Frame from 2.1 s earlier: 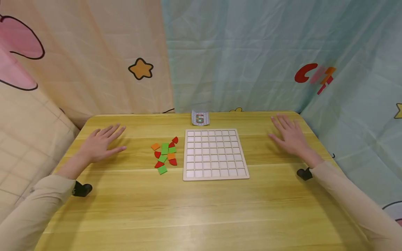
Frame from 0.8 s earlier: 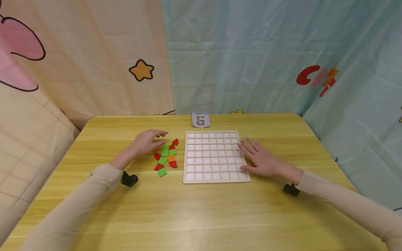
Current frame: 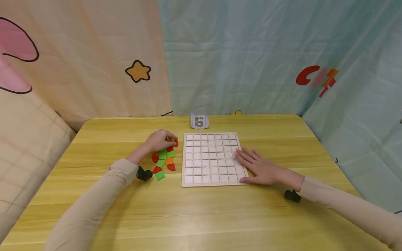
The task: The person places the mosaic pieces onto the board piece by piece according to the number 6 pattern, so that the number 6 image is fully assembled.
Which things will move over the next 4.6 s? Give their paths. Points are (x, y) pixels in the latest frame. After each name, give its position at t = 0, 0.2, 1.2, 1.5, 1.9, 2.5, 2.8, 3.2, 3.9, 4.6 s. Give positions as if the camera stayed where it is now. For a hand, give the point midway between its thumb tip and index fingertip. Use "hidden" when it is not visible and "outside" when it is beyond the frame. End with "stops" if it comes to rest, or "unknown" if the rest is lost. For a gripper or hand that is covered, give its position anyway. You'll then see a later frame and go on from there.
red quarter-circle tile: (176, 144) (177, 144) (178, 143) (181, 141) (190, 140) (202, 140) (208, 140) (215, 140) (219, 141) (219, 142)
left hand: (175, 142) (176, 142) (175, 144) (179, 142) (187, 141) (200, 141) (206, 141) (214, 141) (217, 142) (218, 142)

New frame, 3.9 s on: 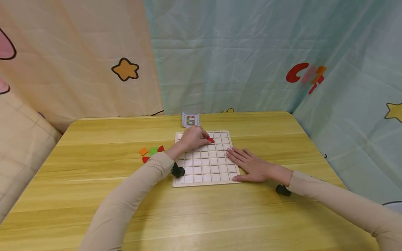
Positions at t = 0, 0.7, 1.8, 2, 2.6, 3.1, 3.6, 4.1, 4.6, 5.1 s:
left hand: (209, 141) (210, 141) (198, 133) (190, 132) (161, 138) (143, 145) (140, 151) stops

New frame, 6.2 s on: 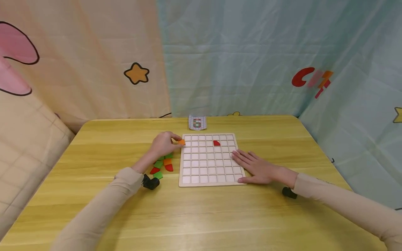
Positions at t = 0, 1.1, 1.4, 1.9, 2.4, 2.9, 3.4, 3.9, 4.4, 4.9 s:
orange square tile: (182, 142) (207, 142) stops
left hand: (181, 143) (207, 143) (209, 143) (209, 143) (209, 142) (197, 135) (175, 139) (166, 147) (168, 145) (169, 147)

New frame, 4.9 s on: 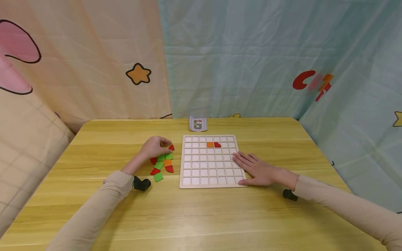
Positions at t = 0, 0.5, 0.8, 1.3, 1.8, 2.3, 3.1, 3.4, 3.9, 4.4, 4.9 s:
red quarter-circle tile: (171, 148) (172, 147) (172, 147) (172, 146) (176, 143) (188, 141) (202, 142) stops
left hand: (170, 148) (170, 149) (171, 149) (171, 147) (176, 144) (189, 143) (203, 144) (204, 144) (204, 145) (204, 144) (194, 142)

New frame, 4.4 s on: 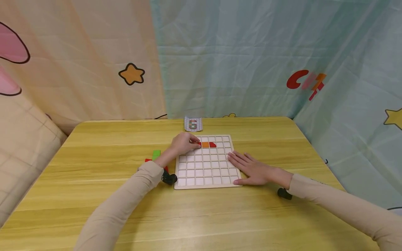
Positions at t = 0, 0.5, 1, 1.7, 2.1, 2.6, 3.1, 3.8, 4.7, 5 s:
green square tile: hidden hidden hidden (157, 153) (157, 151) (156, 150) (157, 149) (159, 148) (180, 145) (187, 146)
left hand: (199, 144) (189, 142) (169, 145) (154, 150) (154, 149) (152, 150) (154, 151) (155, 149) (179, 146) (186, 147)

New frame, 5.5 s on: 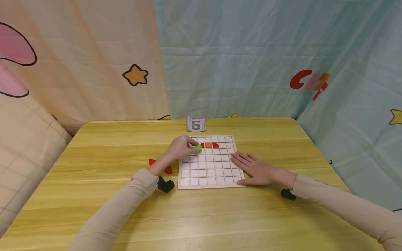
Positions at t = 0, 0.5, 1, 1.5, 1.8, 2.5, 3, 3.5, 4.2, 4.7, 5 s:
left hand: (197, 149) (199, 152) (200, 152) (200, 152) (200, 152) (191, 149) (175, 154) (166, 161) (162, 163) (162, 166) (161, 166)

